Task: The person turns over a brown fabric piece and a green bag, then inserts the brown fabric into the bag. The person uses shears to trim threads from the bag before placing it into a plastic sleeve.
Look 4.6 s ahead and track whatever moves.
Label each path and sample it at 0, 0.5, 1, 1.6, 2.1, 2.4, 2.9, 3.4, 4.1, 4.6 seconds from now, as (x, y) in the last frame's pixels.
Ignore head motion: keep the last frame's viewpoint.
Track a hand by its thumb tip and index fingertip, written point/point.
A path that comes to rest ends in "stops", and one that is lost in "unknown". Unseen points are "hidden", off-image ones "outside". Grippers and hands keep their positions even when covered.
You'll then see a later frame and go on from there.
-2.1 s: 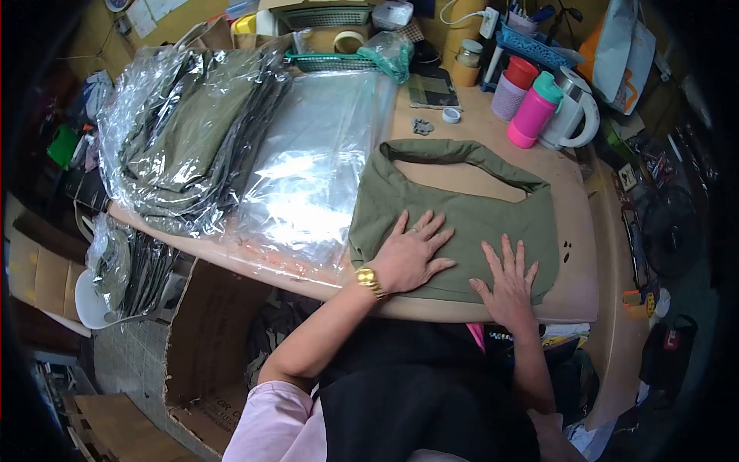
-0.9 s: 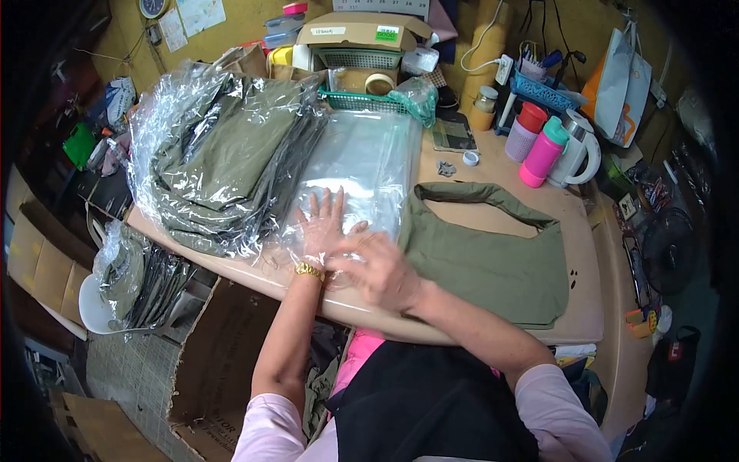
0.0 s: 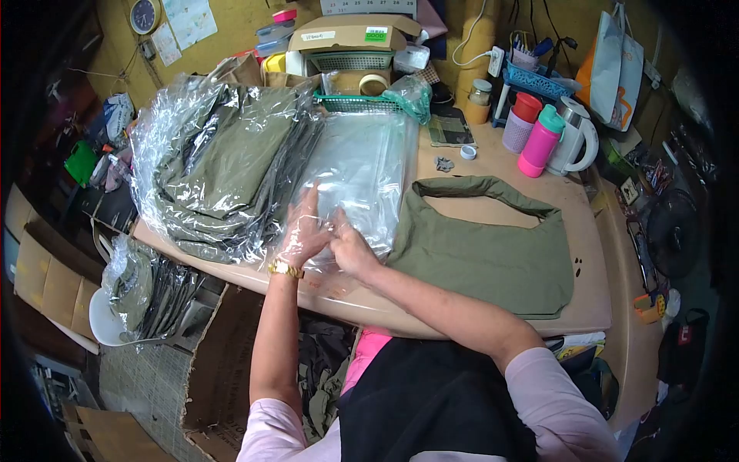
clear plastic sleeve: hidden (345, 189) (338, 200) (166, 380) (308, 365) (445, 338) (491, 317) (488, 325) (470, 335) (466, 336)
left hand: (332, 208)/(326, 190) (292, 218)/(295, 202) (299, 252)/(309, 263) unknown
right hand: (323, 236)/(322, 214) (301, 232)/(305, 207) (305, 253)/(303, 226) (293, 260)/(289, 241) (401, 285)/(391, 290) (524, 273)/(516, 274) (586, 255)/(622, 232) (495, 288)/(519, 230) (467, 284)/(476, 283) (464, 293)/(473, 286)

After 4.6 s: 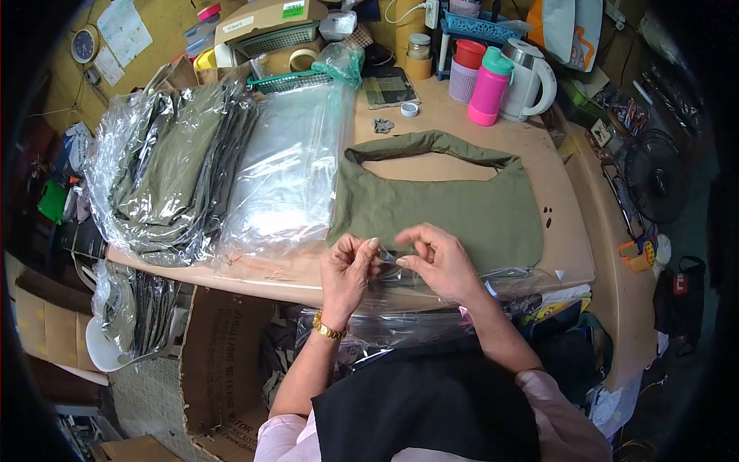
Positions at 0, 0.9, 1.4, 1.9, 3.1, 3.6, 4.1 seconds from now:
clear plastic sleeve: (410, 310) (414, 314) (409, 325) (406, 322) (407, 320) (406, 320) (376, 287)
left hand: (371, 236)/(372, 251) (364, 248)/(370, 259) (378, 246)/(388, 278) (391, 256)/(391, 240) (394, 258)/(390, 259) (359, 227)/(371, 237) (237, 193)/(252, 210)
right hand: (402, 262)/(412, 253) (408, 263)/(413, 265) (392, 267)/(405, 271) (413, 263)/(423, 264) (412, 270)/(416, 270) (400, 288)/(412, 280) (513, 293)/(511, 300)

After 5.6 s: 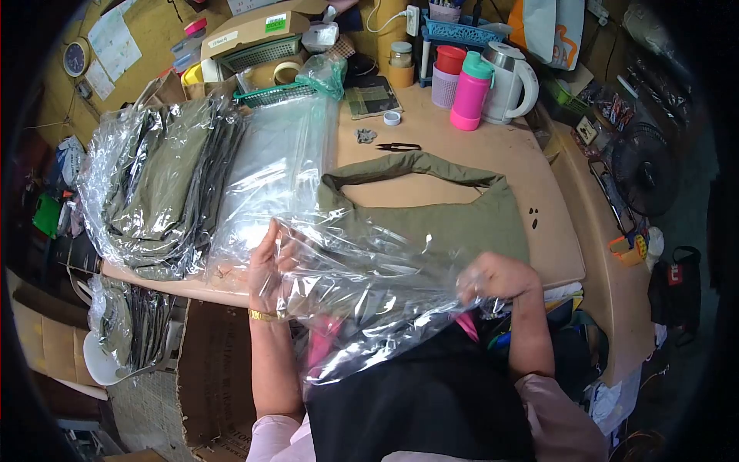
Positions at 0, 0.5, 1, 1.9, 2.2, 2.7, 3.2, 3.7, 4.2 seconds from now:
olive green fabric shoulder bag: (420, 236) (420, 236) (420, 236) (420, 236) (420, 236) (420, 236) (433, 236) (439, 229) (445, 223)
clear plastic sleeve: (375, 295) (399, 277) (411, 284) (413, 269) (381, 262) (426, 248) (407, 215) (407, 206) (417, 181)
left hand: (270, 219)/(294, 229) (307, 264)/(321, 259) (315, 266)/(320, 256) (306, 285)/(316, 279) (244, 222)/(263, 236) (278, 254)/(287, 245) (337, 286)/(331, 238) (324, 243)/(331, 230) (348, 203)/(351, 180)
right hand: (476, 264)/(471, 267) (514, 230)/(497, 229) (534, 229)/(513, 256) (535, 223)/(518, 234) (508, 248)/(491, 273) (560, 188)/(535, 196) (488, 277)/(493, 246) (504, 293)/(512, 284) (430, 264)/(428, 226)

